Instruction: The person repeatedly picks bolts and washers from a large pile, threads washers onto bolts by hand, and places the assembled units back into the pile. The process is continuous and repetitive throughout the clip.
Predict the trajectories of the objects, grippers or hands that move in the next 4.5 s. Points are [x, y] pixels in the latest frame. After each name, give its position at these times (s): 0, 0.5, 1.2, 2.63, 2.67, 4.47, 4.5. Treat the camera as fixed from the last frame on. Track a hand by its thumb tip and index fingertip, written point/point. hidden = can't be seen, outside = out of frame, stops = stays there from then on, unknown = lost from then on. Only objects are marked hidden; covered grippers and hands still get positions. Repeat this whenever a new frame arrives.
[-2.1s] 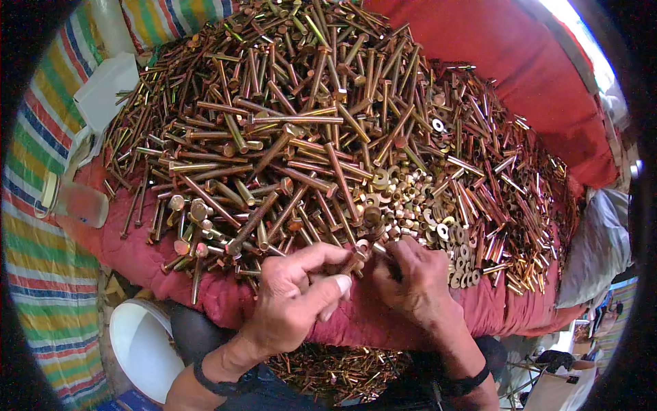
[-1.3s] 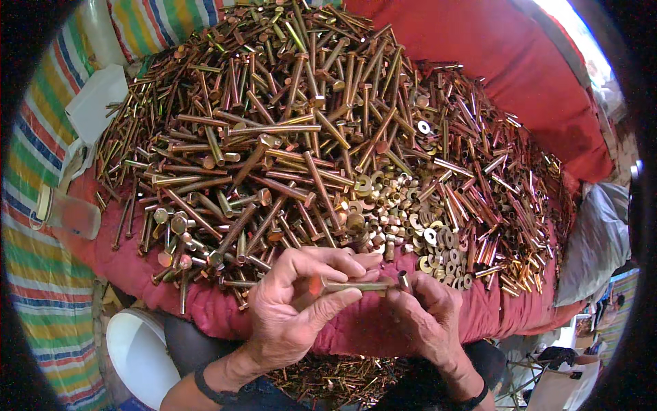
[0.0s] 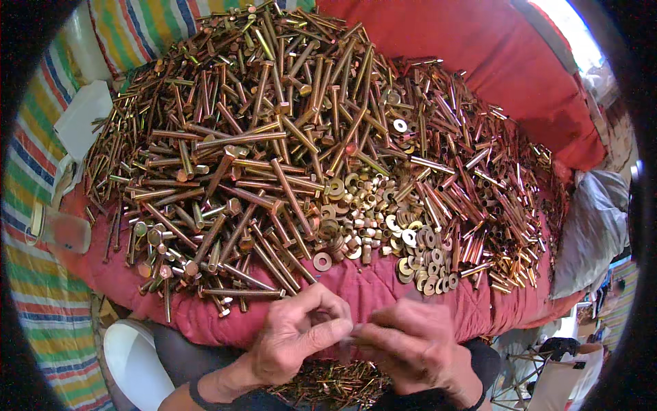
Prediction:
long hex bolt: [337, 331] [340, 333] [320, 313] [340, 338] stops
copper-coloured metal sleeve: [353, 333] [350, 332] [330, 311] [350, 336] stops
small metal nut: hidden hidden [388, 284] [387, 332] [388, 332] [387, 337] [387, 337]
left hand: [343, 324]/[346, 326] [350, 342]/[362, 324] [333, 319]/[337, 311] [351, 347]/[350, 334] [351, 346]/[351, 333] [358, 354]/[355, 340] [358, 353]/[355, 340]
right hand: [372, 358]/[353, 325] [365, 269]/[376, 255] [385, 297]/[387, 272] [383, 341]/[386, 320] [382, 340]/[385, 320] [390, 336]/[396, 332] [394, 335]/[398, 331]

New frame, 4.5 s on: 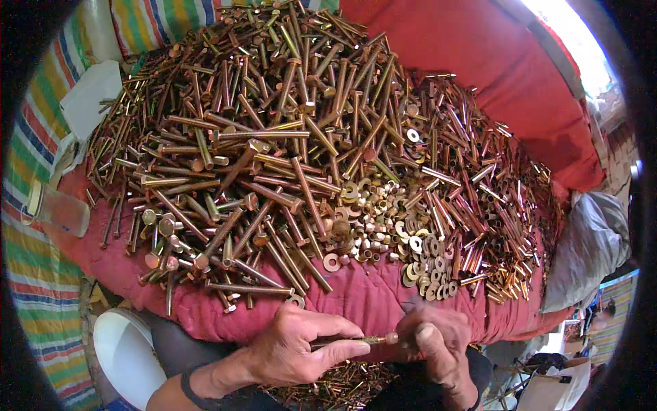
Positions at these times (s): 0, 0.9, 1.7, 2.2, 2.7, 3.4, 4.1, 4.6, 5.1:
long hex bolt: [311, 270] [311, 270] [310, 286] [307, 280] [318, 282] [350, 308] [356, 310] [349, 323] [343, 328]
flat metal washer: hidden hidden hidden hidden hidden [375, 300] [375, 303] [365, 319] [360, 326]
copper-coloured metal sleeve: hidden hidden hidden [463, 260] [442, 283] [409, 313] [392, 334] [411, 300] [416, 302]
left hand: [363, 353]/[360, 340] [357, 349]/[354, 337] [305, 290]/[308, 272] [306, 280]/[306, 262] [306, 298]/[319, 276] [327, 325]/[353, 301] [332, 327]/[353, 305] [354, 332]/[357, 315] [348, 337]/[353, 318]
right hand: [399, 336]/[401, 333] [380, 346]/[388, 334] [471, 224]/[468, 203] [444, 253]/[446, 244] [351, 278]/[351, 254] [380, 301]/[382, 294] [379, 324]/[380, 305] [456, 255]/[412, 287] [398, 282]/[416, 269]

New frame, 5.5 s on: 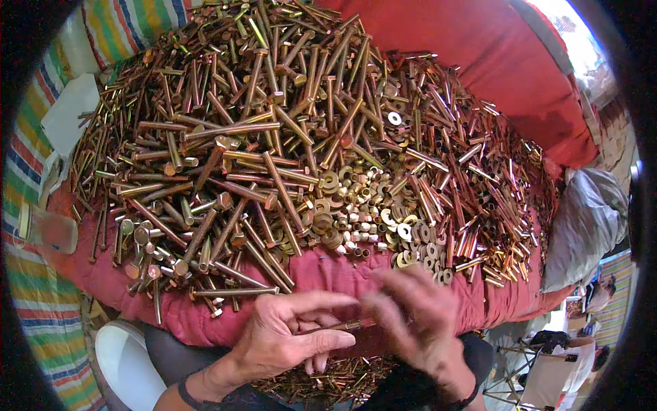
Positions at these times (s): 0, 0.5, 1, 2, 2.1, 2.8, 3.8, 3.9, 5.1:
long hex bolt: [331, 329] [336, 311] [345, 309] [338, 305] [337, 305] [336, 331] [357, 330] [357, 330] hidden
copper-coloured metal sleeve: [344, 327] [344, 309] [347, 308] [346, 303] [345, 303] [348, 330] [361, 330] [361, 330] hidden
small metal nut: hidden hidden hidden [391, 290] [390, 289] [373, 327] [382, 326] [382, 326] hidden
left hand: [342, 337]/[348, 308] [337, 318]/[341, 307] [352, 325]/[361, 293] [341, 315]/[346, 300] [340, 316]/[347, 301] [348, 338]/[352, 331] [356, 342]/[355, 326] [356, 342]/[355, 327] [326, 337]/[344, 324]
right hand: [370, 305]/[374, 278] [389, 282]/[394, 266] [363, 275]/[364, 251] [388, 293]/[384, 277] [386, 295]/[384, 279] [377, 338]/[371, 314] [385, 330]/[381, 314] [386, 329]/[382, 313] [446, 250]/[451, 245]

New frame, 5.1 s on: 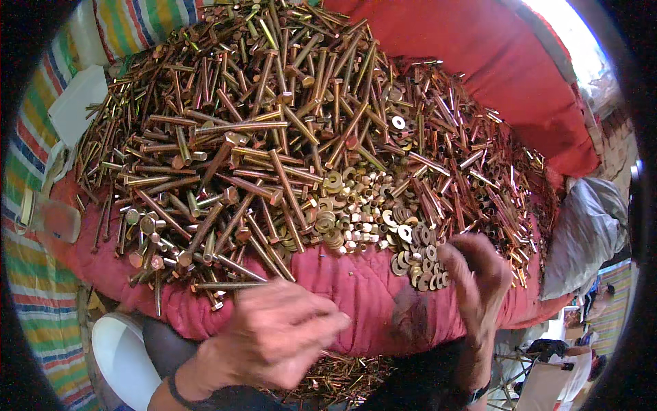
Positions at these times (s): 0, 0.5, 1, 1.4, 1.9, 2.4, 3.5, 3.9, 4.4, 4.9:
long hex bolt: [228, 286] [245, 268] [263, 249] [278, 233] [317, 296] [305, 277] [344, 299] [339, 301] [338, 305] [334, 306]
flat metal washer: [282, 296] [282, 296] [282, 296] [308, 290] [344, 281] [355, 293] [342, 298] [335, 301] [335, 305] [332, 309]
copper-coloured metal sleeve: hidden [470, 194] [351, 292] [294, 299] [366, 279] [368, 290] [431, 249] [444, 245] [423, 278] [418, 282]
left hand: [324, 334]/[343, 321] [277, 298]/[288, 270] [284, 273]/[289, 243] [267, 256]/[255, 219] [312, 303]/[323, 282] [293, 283]/[283, 258] [325, 306]/[315, 299] [319, 308]/[308, 301] [320, 313]/[306, 304] [320, 314]/[308, 308]
right hand: [445, 253]/[451, 248] [468, 211]/[471, 206] [349, 313]/[350, 299] [304, 311]/[299, 296] [360, 291]/[363, 288] [361, 304]/[363, 302] [445, 246]/[408, 243] [425, 255]/[422, 246] [435, 273]/[441, 246] [431, 281]/[429, 251]

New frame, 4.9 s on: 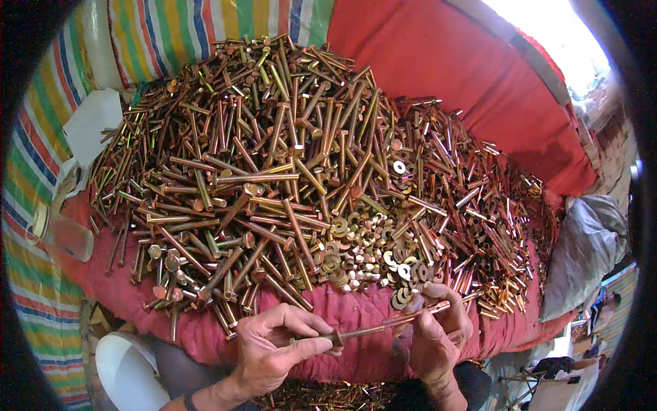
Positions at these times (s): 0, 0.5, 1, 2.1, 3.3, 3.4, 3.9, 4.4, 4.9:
long hex bolt: [339, 337] [337, 337] [340, 339] [331, 354] [333, 353] [333, 353] [343, 364] [346, 370] [356, 369]
copper-coloured metal sleeve: [416, 314] [417, 319] [413, 323] [344, 353] [348, 353] [348, 353] [353, 363] [357, 369] [368, 368]
small metal nut: hidden hidden hidden [368, 280] [374, 349] [374, 349] [374, 361] [374, 366] [387, 365]
left hand: [327, 343]/[315, 339] [326, 344]/[319, 339] [330, 345]/[321, 343] [338, 359]/[345, 348] [342, 357]/[345, 351] [343, 357]/[345, 352] [345, 362]/[349, 363] [349, 367]/[354, 374] [357, 377]/[356, 367]
right hand: [427, 313]/[426, 286] [428, 319]/[423, 293] [423, 324]/[424, 295] [367, 302]/[367, 287] [376, 358]/[375, 338] [376, 359]/[374, 339] [378, 369]/[370, 350] [379, 375]/[375, 356] [389, 356]/[389, 360]

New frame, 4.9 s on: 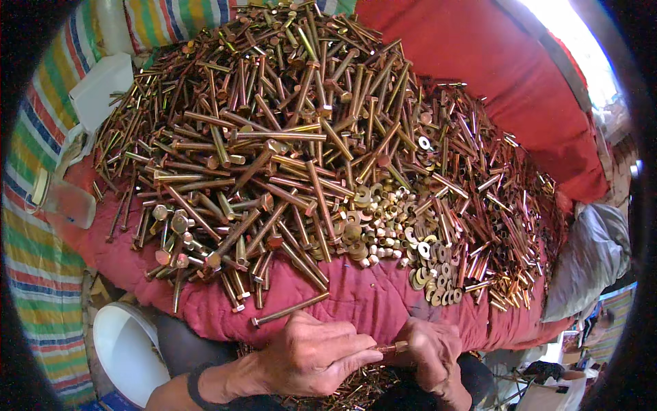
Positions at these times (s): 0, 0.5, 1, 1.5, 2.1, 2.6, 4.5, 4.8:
long hex bolt: [370, 350] [360, 347] [362, 345] [357, 340] hidden hidden hidden hidden
long hex bolt: [301, 267] [301, 267] [301, 267] [301, 267] hidden hidden [353, 297] [359, 308]
flat metal washer: hidden hidden hidden hidden hidden hidden [371, 288] [364, 306]
copper-coloured metal sleeve: hidden hidden hidden hidden hidden [453, 226] [390, 303] [384, 326]
left hand: [370, 359]/[370, 348] [370, 351]/[368, 344] [369, 352]/[370, 344] [366, 346]/[367, 341] [307, 305]/[324, 284] [309, 287]/[316, 268] [334, 315]/[343, 292] [341, 326]/[357, 302]
right hand: [405, 338]/[401, 343] [389, 353]/[396, 335] [390, 347]/[406, 317] [383, 350]/[394, 324] [462, 261]/[471, 252] [454, 221]/[459, 204] [375, 308]/[376, 293] [364, 328]/[375, 310]

